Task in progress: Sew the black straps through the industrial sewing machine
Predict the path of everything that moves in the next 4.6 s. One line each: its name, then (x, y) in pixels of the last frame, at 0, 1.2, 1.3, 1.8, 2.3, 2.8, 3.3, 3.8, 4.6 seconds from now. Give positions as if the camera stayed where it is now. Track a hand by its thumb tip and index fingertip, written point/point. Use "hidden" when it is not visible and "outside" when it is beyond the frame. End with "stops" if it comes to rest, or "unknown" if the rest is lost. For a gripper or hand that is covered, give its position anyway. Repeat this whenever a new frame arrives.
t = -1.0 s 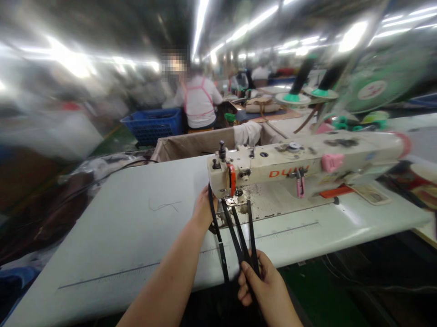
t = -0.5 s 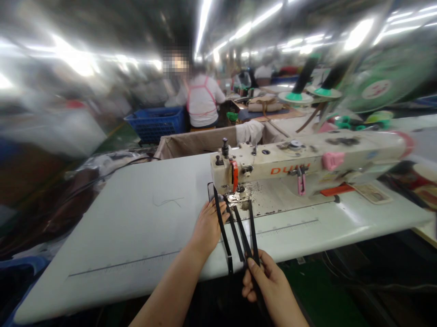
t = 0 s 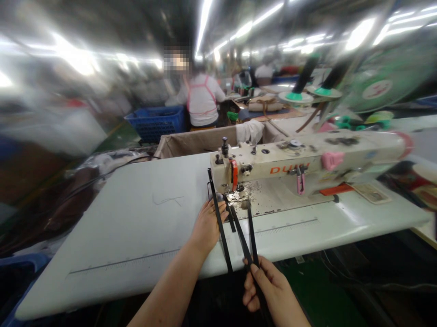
black strap: (243, 241) (240, 237) (240, 237) (236, 231) (234, 228) (234, 229) (234, 229) (230, 214) hidden
left hand: (225, 211)/(229, 205) (222, 208)/(227, 203) (219, 204)/(224, 200) (226, 186)/(224, 181) unknown
right hand: (248, 260)/(244, 265) (245, 255)/(244, 252) (243, 253)/(244, 248) (238, 243)/(243, 240) (237, 241)/(243, 239) (238, 244)/(243, 241) (252, 252)/(246, 264) (252, 253)/(245, 253) (248, 254)/(244, 254)

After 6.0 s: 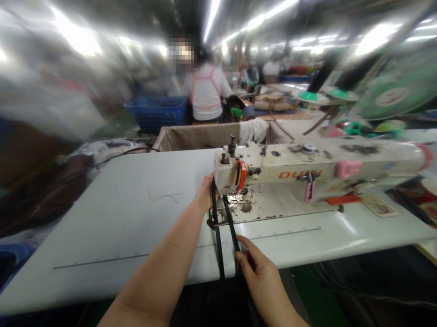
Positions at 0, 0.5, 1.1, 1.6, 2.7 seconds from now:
black strap: (232, 230) (232, 231) (232, 230) (229, 215) hidden
right hand: (239, 251)/(236, 237) (239, 251)/(237, 238) (239, 253)/(232, 239) (235, 256)/(216, 238) (250, 258)/(242, 268)

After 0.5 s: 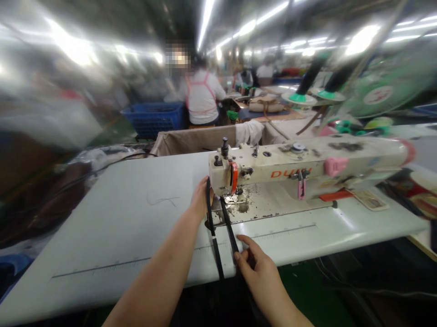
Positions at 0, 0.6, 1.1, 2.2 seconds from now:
black strap: (230, 232) (229, 230) (226, 216) hidden
left hand: (217, 186)/(221, 186) (221, 212)/(224, 206) stops
right hand: (237, 250)/(235, 237) (237, 252)/(229, 239) (232, 255)/(214, 238) (247, 256)/(240, 267)

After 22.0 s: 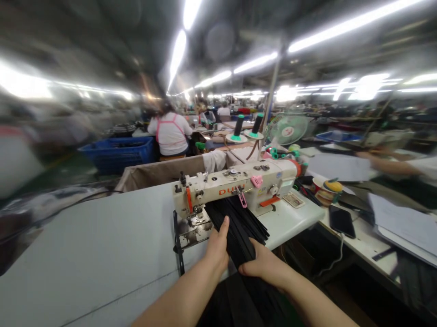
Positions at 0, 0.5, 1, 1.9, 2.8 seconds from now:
bundle of black straps: (237, 241) (230, 224) (239, 220) (234, 219) (228, 222)
left hand: (228, 214)/(229, 215) (223, 216)/(213, 210) (231, 212)/(221, 206) (209, 235)/(209, 229) (162, 242)/(167, 239)
right hand: (242, 269)/(236, 247) (227, 220)/(231, 206) (241, 229)/(239, 217) (218, 220)/(221, 213) (216, 217)/(217, 218)

